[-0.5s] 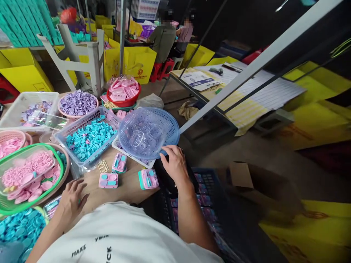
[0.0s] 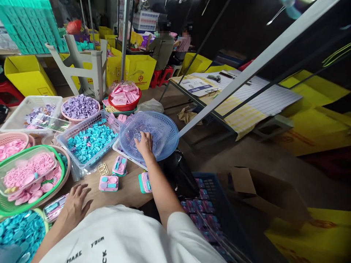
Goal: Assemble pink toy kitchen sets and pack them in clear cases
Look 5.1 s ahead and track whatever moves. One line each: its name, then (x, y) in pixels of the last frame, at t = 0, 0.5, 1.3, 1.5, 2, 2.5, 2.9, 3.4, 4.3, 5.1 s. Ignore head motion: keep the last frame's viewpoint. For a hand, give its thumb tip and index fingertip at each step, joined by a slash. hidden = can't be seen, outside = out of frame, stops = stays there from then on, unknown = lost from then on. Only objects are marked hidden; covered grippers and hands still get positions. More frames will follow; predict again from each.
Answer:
pink and teal toy kitchen set: (109, 183) (109, 183) (109, 183) (109, 183) (109, 183) (109, 183) (109, 183) (109, 183) (110, 200) (117, 199)
clear plastic case: (141, 136) (132, 128) (100, 169) (96, 172) (98, 176) (93, 178) (99, 174) (101, 181) (118, 197) hidden
left hand: (90, 197)/(91, 191) (79, 200)/(80, 193) (88, 171)/(94, 162) (85, 169)/(85, 161) (84, 173)/(90, 165) (80, 178)/(85, 165) (85, 180)/(91, 172) (95, 186)/(99, 191) (109, 218)/(105, 196) (123, 210)/(116, 187)
right hand: (135, 138)/(139, 131) (128, 129)/(134, 120) (108, 172)/(105, 152) (103, 175)/(106, 162) (109, 171)/(108, 164) (106, 201)/(97, 168) (100, 180)/(103, 158) (99, 195)/(104, 163) (113, 213)/(111, 184) (117, 210)/(110, 189)

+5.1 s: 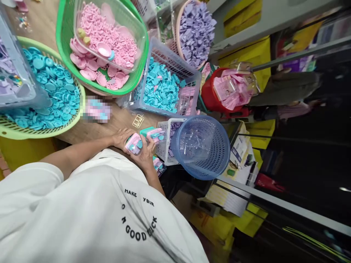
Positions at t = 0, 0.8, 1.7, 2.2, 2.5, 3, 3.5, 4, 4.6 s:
pink and teal toy kitchen set: (134, 144) (129, 146) (138, 151) (137, 151) (137, 151) (137, 153) (136, 152) (136, 148) (141, 137)
left hand: (128, 153)/(137, 135) (125, 153)/(134, 133) (130, 157)/(144, 145) unknown
right hand: (130, 151)/(140, 135) (139, 151)/(158, 141) (132, 156)/(147, 145) (132, 157)/(145, 145) (132, 156)/(145, 145) (133, 157)/(145, 145) (132, 157)/(144, 143) (134, 154)/(143, 138) (143, 146)/(158, 133)

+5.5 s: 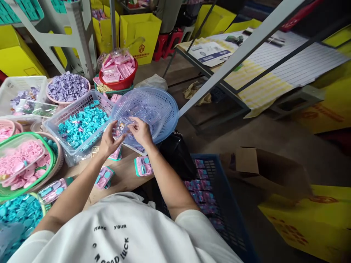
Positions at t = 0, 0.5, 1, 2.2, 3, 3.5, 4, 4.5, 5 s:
clear plastic case: (119, 130) (106, 132) (97, 140) (82, 136) (73, 137) (70, 141) (78, 137) (87, 132) (76, 133)
clear plastic case: hidden hidden (132, 126) (110, 147) (101, 147) (95, 151) (90, 160) (84, 170) (84, 170)
clear plastic case: hidden hidden hidden hidden hidden hidden (136, 119) (119, 130) (111, 135)
left hand: (125, 135)/(117, 123) (101, 137)/(101, 132) (101, 137)/(102, 137) (96, 141)/(96, 145) (89, 141)/(87, 145) (82, 144)/(83, 149) unknown
right hand: (127, 125)/(127, 118) (118, 135)/(118, 127) (129, 125)/(128, 129) (123, 147)/(127, 153) (106, 152)/(111, 150) (103, 151)/(107, 151) (130, 128)/(130, 125) (128, 136)/(122, 122) (102, 144)/(113, 131)

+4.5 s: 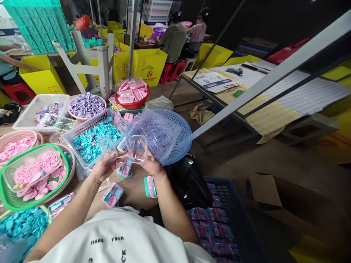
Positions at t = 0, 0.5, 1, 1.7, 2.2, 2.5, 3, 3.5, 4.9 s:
clear plastic case: (109, 148) (101, 148) (104, 157) (100, 150) (101, 151) (100, 163) (112, 156) (110, 156) (105, 195)
clear plastic case: (137, 148) (130, 152) (113, 159) (121, 154) (123, 157) (126, 150) (121, 150) (119, 152) (127, 172)
left hand: (115, 155)/(116, 158) (112, 154)/(115, 156) (107, 153)/(105, 156) (108, 151)/(110, 153) (110, 154)/(113, 158) (108, 162)/(106, 156) (108, 151)/(116, 151) (102, 155)/(112, 150) (86, 182)/(114, 178)
right hand: (148, 154)/(140, 140) (121, 160)/(131, 148) (114, 166)/(116, 165) (127, 151)/(120, 152) (129, 150)/(122, 154) (127, 154)/(124, 146) (114, 154)/(118, 142) (121, 148)/(115, 143) (135, 163)/(122, 166)

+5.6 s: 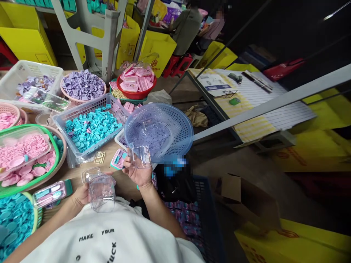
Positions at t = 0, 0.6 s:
clear plastic case: (140, 156) (149, 157)
right hand: (147, 152)/(129, 150) (151, 156)/(139, 154)

